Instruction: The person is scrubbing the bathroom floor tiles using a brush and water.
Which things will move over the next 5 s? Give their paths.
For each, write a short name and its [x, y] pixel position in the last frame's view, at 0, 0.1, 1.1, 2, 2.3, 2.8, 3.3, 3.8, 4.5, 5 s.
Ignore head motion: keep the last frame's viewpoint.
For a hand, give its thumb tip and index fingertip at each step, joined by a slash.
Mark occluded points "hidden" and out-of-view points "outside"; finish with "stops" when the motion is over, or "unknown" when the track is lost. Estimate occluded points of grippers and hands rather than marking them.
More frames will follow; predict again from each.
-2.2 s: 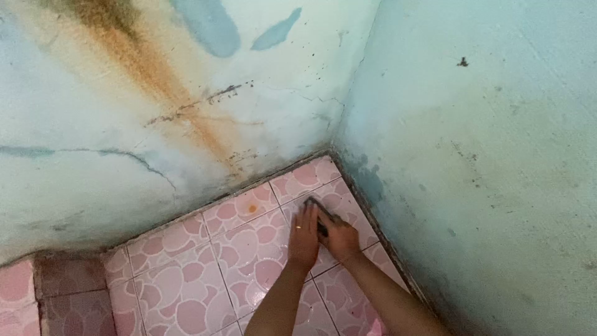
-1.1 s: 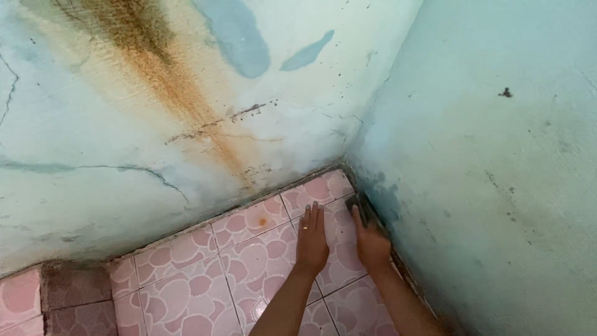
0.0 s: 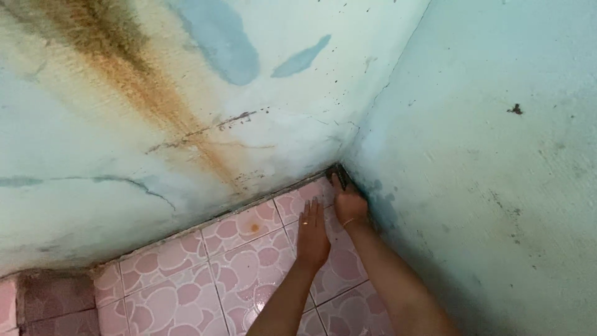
dark scrub brush with blue bristles: [340, 179] [342, 183] [340, 181] [356, 204] [341, 184] [322, 192] [344, 197] [315, 225] [318, 202] [278, 241]
left hand: [319, 234]/[320, 204] [317, 235]/[318, 205] [321, 235]/[323, 206] [333, 237]/[338, 209] [331, 234]/[332, 201] [316, 231]/[312, 204] [296, 244]/[295, 215] [301, 240]/[297, 212] [289, 254]/[283, 221] [257, 263]/[250, 235]
right hand: [341, 195]/[337, 172] [346, 200]/[339, 177] [341, 204]/[338, 175] [358, 219]/[354, 197] [345, 199]/[340, 177] [320, 200]/[328, 178] [336, 218]/[345, 187] [316, 243]/[316, 212] [319, 217]/[322, 189] [285, 260]/[276, 230]

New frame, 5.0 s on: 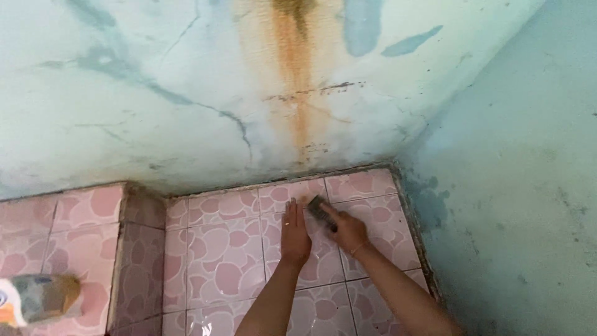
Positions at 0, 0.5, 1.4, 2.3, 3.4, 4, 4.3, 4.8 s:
dark scrub brush with blue bristles: [324, 214] [265, 225] [242, 243] [249, 231] [285, 195] [211, 207] [206, 212] [302, 184]
left hand: [300, 231]/[298, 203] [262, 246]/[253, 223] [242, 258]/[229, 236] [254, 248]/[237, 224] [280, 225]/[272, 200] [220, 240]/[202, 218] [216, 242]/[198, 221] [300, 216]/[293, 191]
right hand: [327, 233]/[323, 203] [271, 243]/[261, 215] [249, 258]/[236, 234] [253, 247]/[243, 220] [292, 204]/[283, 189] [220, 216]/[207, 206] [216, 218]/[200, 206] [308, 196]/[296, 178]

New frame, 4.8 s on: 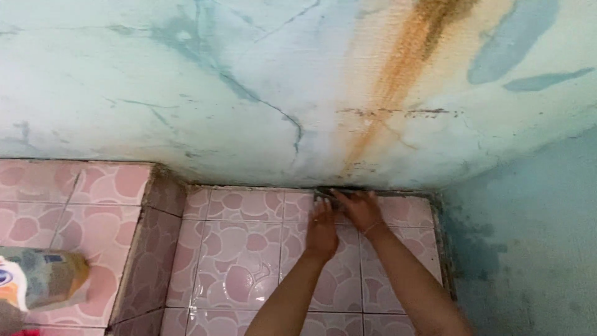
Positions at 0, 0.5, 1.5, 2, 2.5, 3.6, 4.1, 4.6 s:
dark scrub brush with blue bristles: [338, 195] [333, 198] [236, 201] [326, 198] [379, 200] [307, 228] [371, 213] [307, 220]
left hand: [330, 228]/[326, 201] [320, 234]/[317, 202] [241, 228]/[222, 206] [330, 229]/[319, 202] [391, 235]/[381, 203] [317, 254]/[308, 228] [370, 241]/[375, 211] [312, 246]/[307, 221]
right hand: [342, 209]/[333, 188] [333, 210]/[327, 188] [237, 209]/[225, 192] [335, 205]/[321, 188] [397, 208]/[385, 188] [320, 245]/[324, 228] [378, 232]/[387, 214] [319, 239]/[319, 216]

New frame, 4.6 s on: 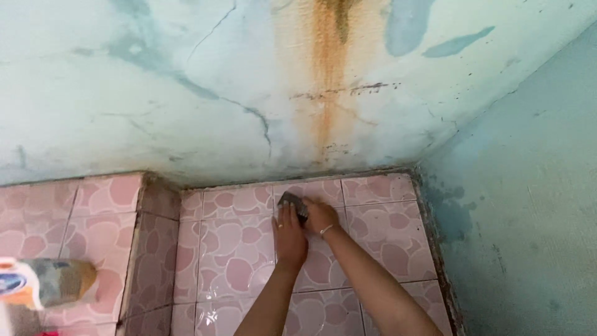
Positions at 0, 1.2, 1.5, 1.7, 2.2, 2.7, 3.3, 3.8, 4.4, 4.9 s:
dark scrub brush with blue bristles: [295, 207] [285, 220] [287, 219] [285, 222] [289, 239] stops
left hand: [298, 228]/[290, 205] [281, 254]/[274, 229] [284, 256]/[275, 230] [282, 260]/[270, 234] [225, 279]/[206, 264] outside outside outside outside outside
right hand: [305, 221]/[303, 200] [286, 243]/[283, 218] [288, 247]/[286, 220] [283, 250]/[280, 224] [219, 267]/[206, 250] outside outside outside outside outside

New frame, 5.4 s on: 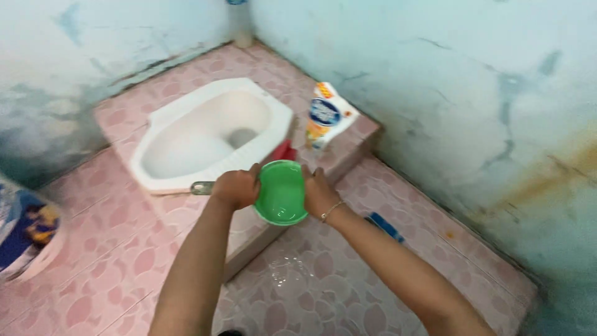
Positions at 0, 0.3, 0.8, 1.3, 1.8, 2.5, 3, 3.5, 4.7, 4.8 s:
green plastic water dipper: [281, 193] [342, 206] [336, 210] [335, 210] [332, 207] [333, 197] stops
left hand: [257, 181]/[254, 171] [318, 192]/[315, 185] [314, 199]/[311, 194] [316, 207]/[313, 188] [315, 215]/[308, 202] [330, 197]/[334, 203] [399, 191]/[403, 193] [353, 180]/[350, 184] [379, 172]/[378, 169] [367, 178]/[364, 175]
right hand: [308, 194]/[304, 165] [368, 208]/[364, 182] [360, 213]/[359, 190] [356, 212]/[353, 190] [352, 204]/[351, 186] [347, 200]/[339, 203] [424, 192]/[416, 194] [370, 188]/[365, 193] [402, 180]/[397, 182] [384, 186]/[380, 188]

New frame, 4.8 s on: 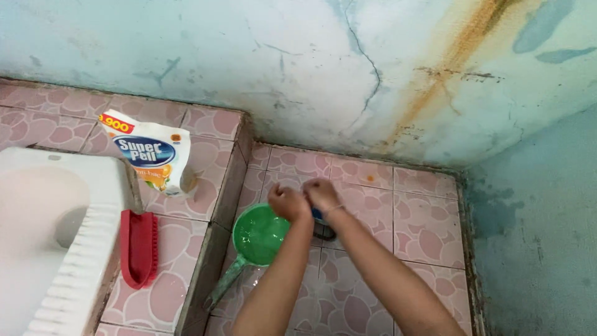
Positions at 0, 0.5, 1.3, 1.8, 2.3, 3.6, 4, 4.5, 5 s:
dark scrub brush with blue bristles: [321, 225] [321, 225] [321, 225] [317, 225] [334, 223] [386, 224] [384, 210] [420, 165] [386, 181]
left hand: [284, 188]/[279, 185] [247, 226]/[259, 222] [388, 198]/[387, 188] [313, 240]/[313, 231] [334, 237]/[336, 226] [381, 229]/[388, 213] [371, 221]/[380, 204] [411, 181]/[417, 163] [378, 201]/[380, 181]
right hand: [306, 186]/[304, 190] [269, 220]/[263, 226] [400, 192]/[398, 194] [327, 238]/[328, 236] [349, 242]/[347, 224] [394, 229]/[398, 220] [378, 229]/[387, 205] [418, 187]/[424, 168] [380, 203]/[386, 180]

